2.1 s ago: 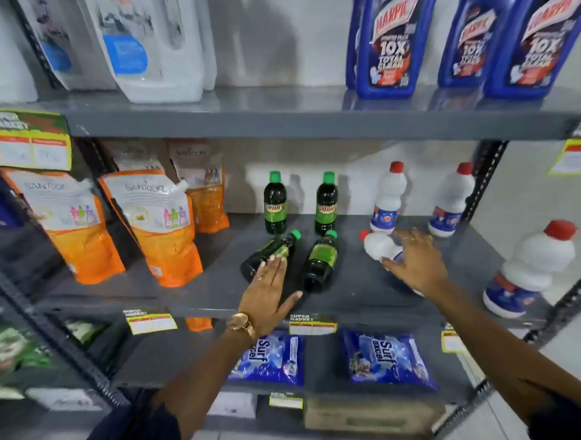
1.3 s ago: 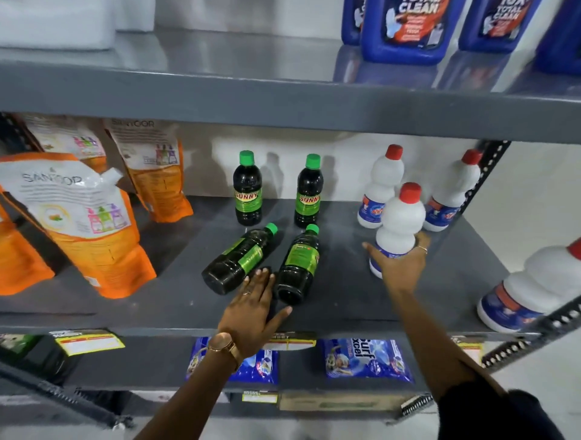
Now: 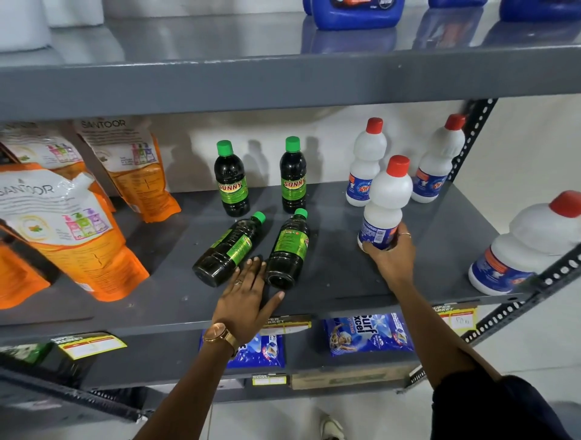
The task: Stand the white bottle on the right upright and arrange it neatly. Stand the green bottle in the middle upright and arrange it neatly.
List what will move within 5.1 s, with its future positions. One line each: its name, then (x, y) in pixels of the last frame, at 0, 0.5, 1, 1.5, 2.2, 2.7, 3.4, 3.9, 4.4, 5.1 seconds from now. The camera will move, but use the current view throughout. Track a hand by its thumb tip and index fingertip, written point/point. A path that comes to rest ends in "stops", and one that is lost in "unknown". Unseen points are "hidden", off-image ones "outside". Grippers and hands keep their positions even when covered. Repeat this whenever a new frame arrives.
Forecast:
white bottle with red cap: (384, 205) (384, 206) (390, 208) (394, 215) (418, 252) stops
dark bottle with green cap and label: (289, 249) (289, 249) (289, 249) (289, 249) (289, 249) (289, 249) (289, 248) (291, 223) (305, 226) (298, 227)
left hand: (280, 292)/(264, 259) (280, 292)/(264, 259) (281, 292)/(263, 259) (279, 293)/(261, 259) (280, 294)/(262, 260) (282, 294)/(264, 261) (173, 286)/(173, 267) (176, 286)/(179, 266) (182, 287)/(178, 258) (184, 289)/(182, 260)
right hand: (362, 242)/(388, 220) (361, 239)/(392, 221) (364, 239)/(395, 223) (369, 251)/(397, 231) (386, 293)/(411, 270) (388, 300)/(419, 270) (262, 240)/(306, 245) (263, 240)/(308, 229) (285, 254)/(309, 238) (280, 262)/(307, 237)

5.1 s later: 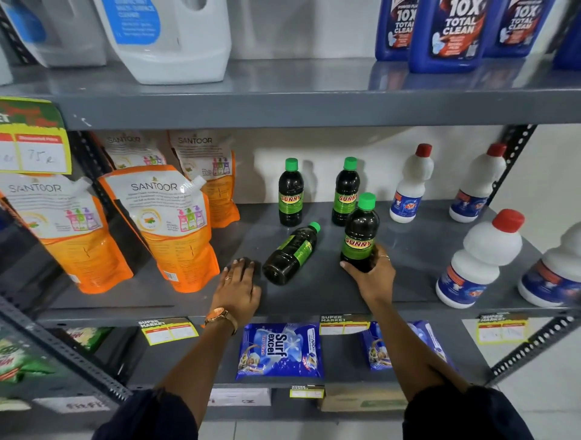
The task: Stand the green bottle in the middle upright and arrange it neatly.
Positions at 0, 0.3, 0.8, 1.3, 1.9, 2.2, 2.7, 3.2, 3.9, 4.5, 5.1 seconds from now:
dark bottle with green cap and label: (360, 234) (361, 232) (382, 265) stops
dark bottle with green cap and label: (291, 254) (291, 254) (291, 254) (291, 254) (290, 254) (296, 244) (293, 235) (296, 233) (293, 233) (296, 259) (296, 270)
left hand: (257, 284)/(251, 260) (257, 284)/(251, 259) (256, 285)/(251, 262) (256, 284)/(251, 262) (253, 284)/(250, 265) (252, 283)/(250, 263) (252, 284)/(249, 262) (252, 283)/(250, 261) (252, 284)/(250, 261) (252, 284)/(251, 262) (266, 301)/(255, 274)
right hand: (342, 265)/(365, 244) (336, 260)/(359, 248) (358, 298)/(382, 283) (357, 303)/(407, 281) (273, 233)/(302, 252) (277, 243)/(306, 242) (281, 256)/(306, 229) (275, 262)/(302, 239) (273, 260)/(300, 247) (283, 296)/(304, 272) (306, 324)/(329, 290)

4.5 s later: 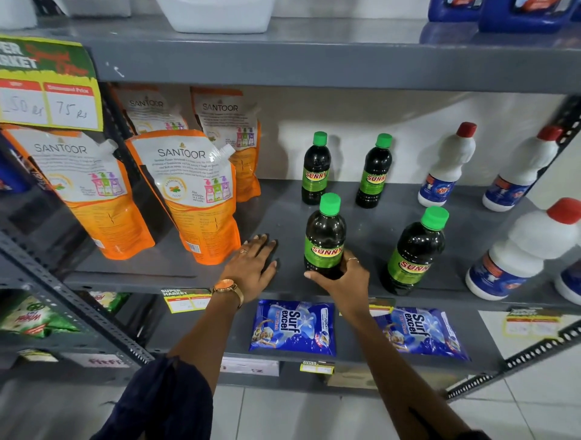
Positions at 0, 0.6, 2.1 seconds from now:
left hand: (275, 261)/(273, 239) (289, 279)/(278, 251) (354, 314)/(300, 278)
right hand: (307, 275)/(328, 252) (331, 305)/(355, 272) (441, 302)/(468, 285)

